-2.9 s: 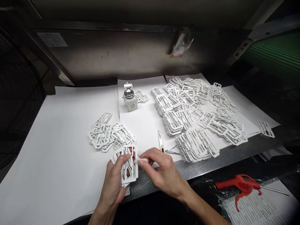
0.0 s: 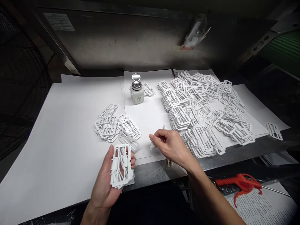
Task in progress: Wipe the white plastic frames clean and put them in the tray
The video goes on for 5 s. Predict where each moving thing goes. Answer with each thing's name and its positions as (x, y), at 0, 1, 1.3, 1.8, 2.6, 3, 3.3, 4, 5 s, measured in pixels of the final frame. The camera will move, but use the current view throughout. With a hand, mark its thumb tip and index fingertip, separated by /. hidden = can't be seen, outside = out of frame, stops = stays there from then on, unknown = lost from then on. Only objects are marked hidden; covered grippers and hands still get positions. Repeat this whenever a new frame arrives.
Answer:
stack of white plastic frames: (122, 166) (128, 157) (130, 160) (131, 166) (132, 166) (131, 163) (132, 161) (129, 154) (123, 158)
small white wiping cloth: (154, 145) (150, 175) (156, 167) (156, 140) (153, 138) (148, 146) (150, 146) (134, 171) (158, 168)
left hand: (118, 148)/(130, 148) (128, 152)/(130, 142) (126, 151)/(132, 146) (129, 155)/(138, 151) (131, 153)/(140, 152) (131, 151)/(136, 148) (130, 150)/(137, 147) (128, 146)/(135, 144) (124, 148)/(130, 142)
right hand: (151, 135)/(153, 144) (144, 159)/(144, 167) (151, 154)/(150, 160) (149, 140)/(144, 141) (146, 141)/(146, 143) (142, 146)/(140, 144) (151, 147)/(147, 140) (134, 174)/(127, 171) (153, 163)/(155, 169)

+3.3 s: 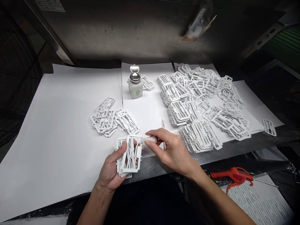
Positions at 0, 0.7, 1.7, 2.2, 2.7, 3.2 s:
stack of white plastic frames: (130, 156) (127, 148) (120, 152) (127, 155) (130, 156) (130, 154)
small white wiping cloth: (149, 140) (132, 166) (157, 162) (147, 170) (142, 132) (142, 140)
left hand: (128, 144)/(135, 141) (126, 141)/(133, 139) (122, 143)/(128, 137) (120, 144)/(135, 138) (125, 144)/(139, 142) (125, 142)/(134, 139)
right hand: (149, 141)/(146, 135) (132, 168)/(125, 165) (151, 157)/(153, 163) (136, 173)/(138, 173) (140, 133)/(137, 129) (142, 141)/(139, 139)

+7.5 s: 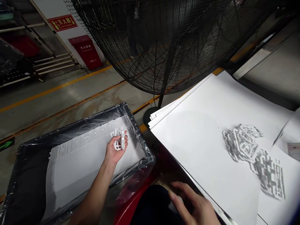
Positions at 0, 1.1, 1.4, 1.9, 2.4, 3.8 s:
stack of white plastic frames: (120, 139) (135, 153) stops
left hand: (121, 137)/(125, 132) (135, 154)/(142, 139) (140, 153)/(141, 140) (141, 151)/(141, 146) (145, 156)/(141, 145) (140, 156)/(139, 153)
right hand: (170, 192)/(168, 187) (139, 176)/(141, 176) (149, 172)/(147, 176) (154, 168)/(152, 172) (158, 170)/(157, 175) (145, 170)/(141, 169)

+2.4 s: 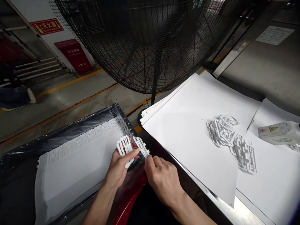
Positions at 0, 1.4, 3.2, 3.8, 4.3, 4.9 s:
stack of white plastic frames: (127, 150) (127, 149) (105, 141) (116, 132) (120, 129) (116, 130)
small white wiping cloth: hidden hidden hidden (120, 158) (135, 170) (142, 174)
left hand: (138, 149)/(134, 140) (133, 151)/(133, 149) (108, 142)/(102, 141) (119, 134)/(112, 132) (121, 129)/(118, 129) (117, 130)/(118, 130)
right hand: (151, 161)/(150, 166) (139, 164)/(135, 164) (121, 141)/(124, 138) (123, 148)/(124, 143) (136, 157)/(139, 153) (142, 161)/(144, 158)

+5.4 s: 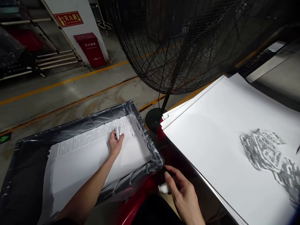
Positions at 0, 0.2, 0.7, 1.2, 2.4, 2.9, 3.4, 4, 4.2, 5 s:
stack of white plastic frames: (118, 133) (123, 134) (135, 143) (138, 147) (133, 133) (125, 133) (123, 133) (126, 135) (125, 132) (124, 129)
small white wiping cloth: (164, 188) (165, 190) (167, 188) (171, 190) (174, 190) stops
left hand: (120, 132)/(118, 130) (127, 137)/(121, 129) (136, 147)/(134, 137) (139, 150)/(138, 141) (133, 138)/(131, 129) (129, 134)/(123, 129) (126, 133)/(123, 132) (129, 135)/(124, 130) (128, 133)/(123, 130) (127, 129)/(121, 127)
right hand: (166, 173)/(165, 168) (168, 175)/(166, 170) (171, 174)/(168, 170) (175, 174)/(172, 170) (176, 176)/(174, 171) stops

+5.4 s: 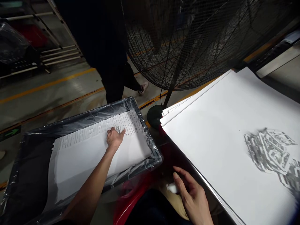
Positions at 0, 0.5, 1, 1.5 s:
stack of white plastic frames: (117, 130) (118, 132) (117, 128) (110, 133)
left hand: (122, 129)/(115, 128) (121, 132)/(115, 131) (120, 128)/(115, 127) (114, 132)/(105, 133)

